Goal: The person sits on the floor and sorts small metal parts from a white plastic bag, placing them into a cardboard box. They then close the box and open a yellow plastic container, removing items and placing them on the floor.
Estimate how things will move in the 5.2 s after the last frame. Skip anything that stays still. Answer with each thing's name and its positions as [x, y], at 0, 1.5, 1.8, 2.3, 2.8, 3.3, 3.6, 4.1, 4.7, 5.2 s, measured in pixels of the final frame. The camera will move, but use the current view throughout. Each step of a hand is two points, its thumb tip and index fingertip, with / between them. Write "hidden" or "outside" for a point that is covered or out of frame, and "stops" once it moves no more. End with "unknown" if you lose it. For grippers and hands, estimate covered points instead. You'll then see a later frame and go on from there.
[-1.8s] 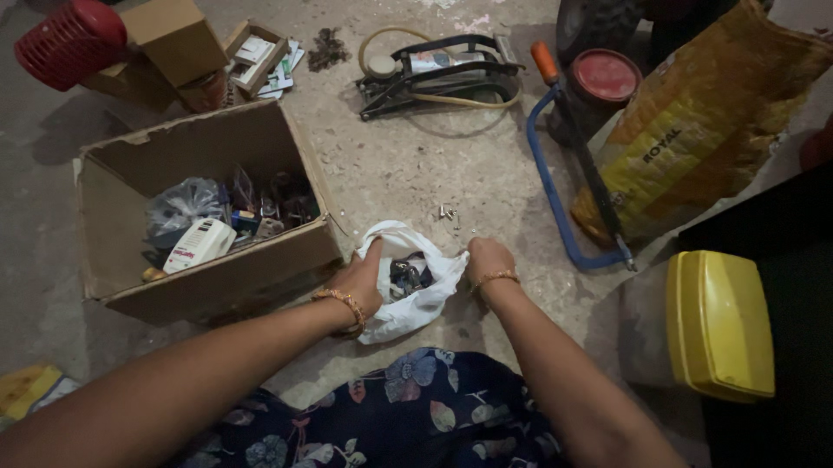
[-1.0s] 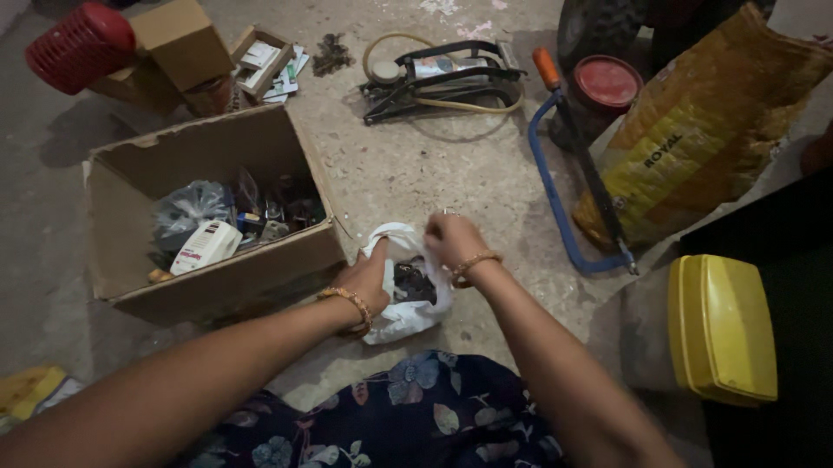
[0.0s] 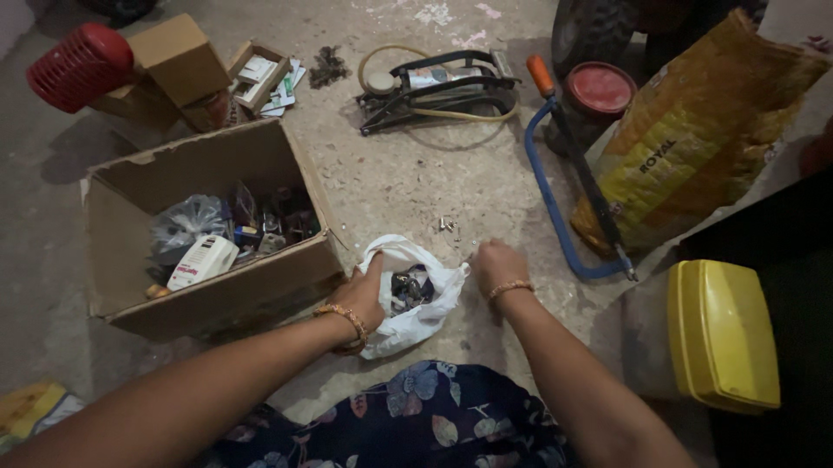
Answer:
right hand: [481, 260]/[485, 260] [487, 257]/[488, 259] [488, 255]/[484, 254] [479, 256]/[483, 256] [476, 255]/[478, 255] [477, 256]/[474, 254] [480, 262]/[479, 262] [479, 270]/[476, 259] [475, 265]/[473, 265] [444, 242]/[446, 242]

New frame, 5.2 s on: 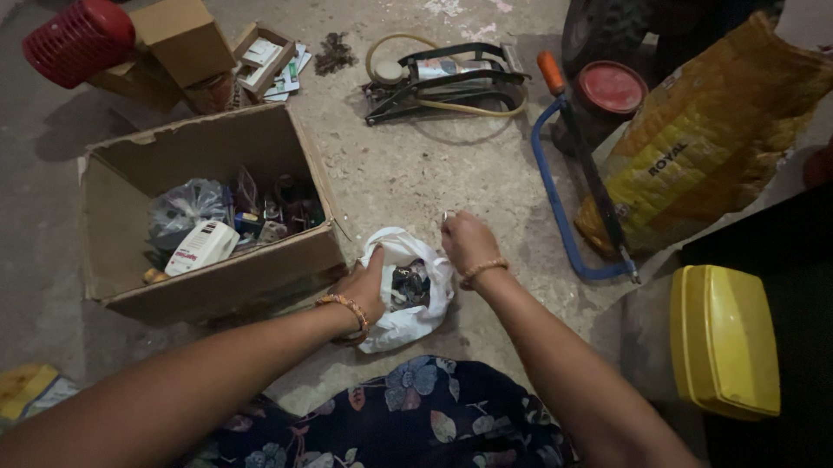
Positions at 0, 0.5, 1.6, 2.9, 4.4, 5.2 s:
left hand: [374, 300]/[377, 247] [379, 293]/[377, 245] [374, 308]/[380, 262] [372, 308]/[382, 265] [363, 302]/[369, 258] [361, 304]/[370, 267]
right hand: [447, 235]/[448, 234] [406, 238]/[407, 230] [445, 255]/[443, 253] [439, 262]/[438, 251] [451, 241]/[452, 239] [449, 233]/[443, 228]

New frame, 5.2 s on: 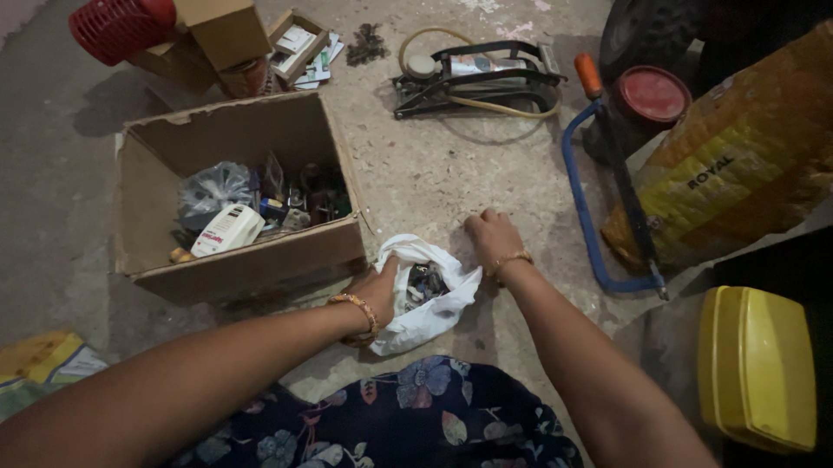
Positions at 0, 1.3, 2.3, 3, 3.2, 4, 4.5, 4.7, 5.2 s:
bunch of small metal screws: [493, 226] [493, 226] [493, 226] [491, 242] [475, 231] [501, 244] [496, 246] [495, 247] [476, 239]
left hand: [383, 300]/[394, 263] [385, 297]/[393, 258] [382, 290]/[393, 244] [387, 294]/[397, 247] stops
right hand: [476, 234]/[469, 228] [464, 249]/[465, 244] [515, 228]/[507, 223] [489, 248]/[494, 244] [474, 232]/[477, 233] [518, 237]/[515, 233] [494, 248]/[505, 244] [492, 253]/[502, 247] [491, 249]/[500, 249]

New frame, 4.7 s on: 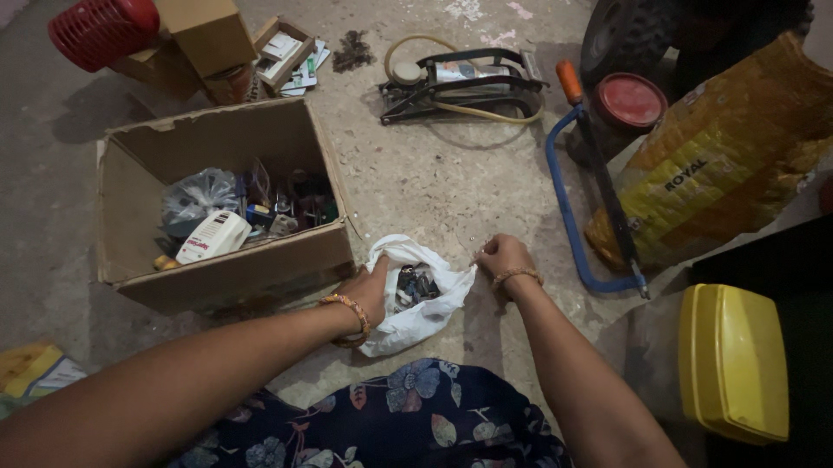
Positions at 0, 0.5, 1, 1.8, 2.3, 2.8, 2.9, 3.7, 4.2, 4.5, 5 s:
bunch of small metal screws: [482, 252] [462, 245] [438, 237] hidden hidden hidden hidden hidden hidden hidden hidden
right hand: [478, 258]/[488, 253] [477, 255]/[486, 255] [441, 239]/[445, 243] [497, 248]/[488, 242] [492, 251]/[488, 241] [491, 252]/[489, 247] [486, 255]/[490, 250] [468, 238]/[470, 233] [493, 255]/[495, 249] stops

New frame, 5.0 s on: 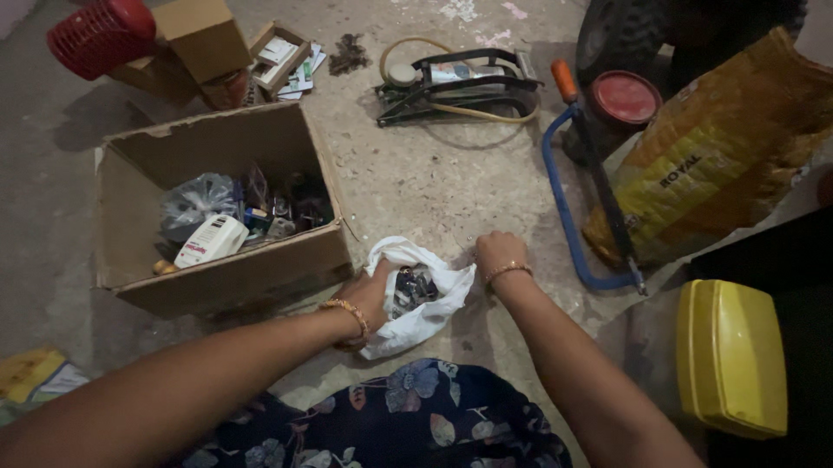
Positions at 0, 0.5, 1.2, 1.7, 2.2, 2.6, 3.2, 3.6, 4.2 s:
right hand: [485, 249]/[487, 250] [446, 246]/[448, 244] [478, 215]/[479, 210] [478, 255]/[484, 252] [471, 257]/[481, 255] [472, 255]/[478, 253] [460, 235]/[458, 233] [478, 256]/[484, 251] [474, 254]/[472, 251]

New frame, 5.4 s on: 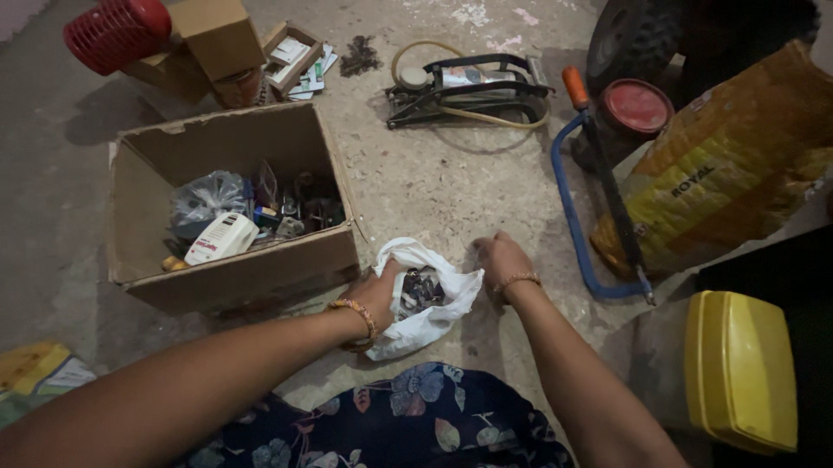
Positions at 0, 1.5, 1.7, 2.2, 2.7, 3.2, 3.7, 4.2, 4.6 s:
white plastic bag of metal parts: [422, 299] [417, 297] [432, 282] [461, 227] [455, 253] [423, 254] [441, 267] [444, 261] [449, 276]
left hand: [385, 313]/[397, 263] [380, 302]/[401, 264] [400, 275]/[419, 244] [407, 208]/[428, 183] [450, 235]/[461, 177] [487, 285]/[518, 255] [421, 272]/[440, 244] [404, 303]/[403, 288] [456, 318]/[427, 307]
right hand: [485, 257]/[477, 247] [464, 288]/[455, 272] [479, 251]/[473, 247] [519, 224]/[524, 215] [464, 241]/[471, 207] [467, 261]/[470, 262] [462, 285]/[468, 248] [483, 305]/[484, 277] [481, 271]/[487, 256]

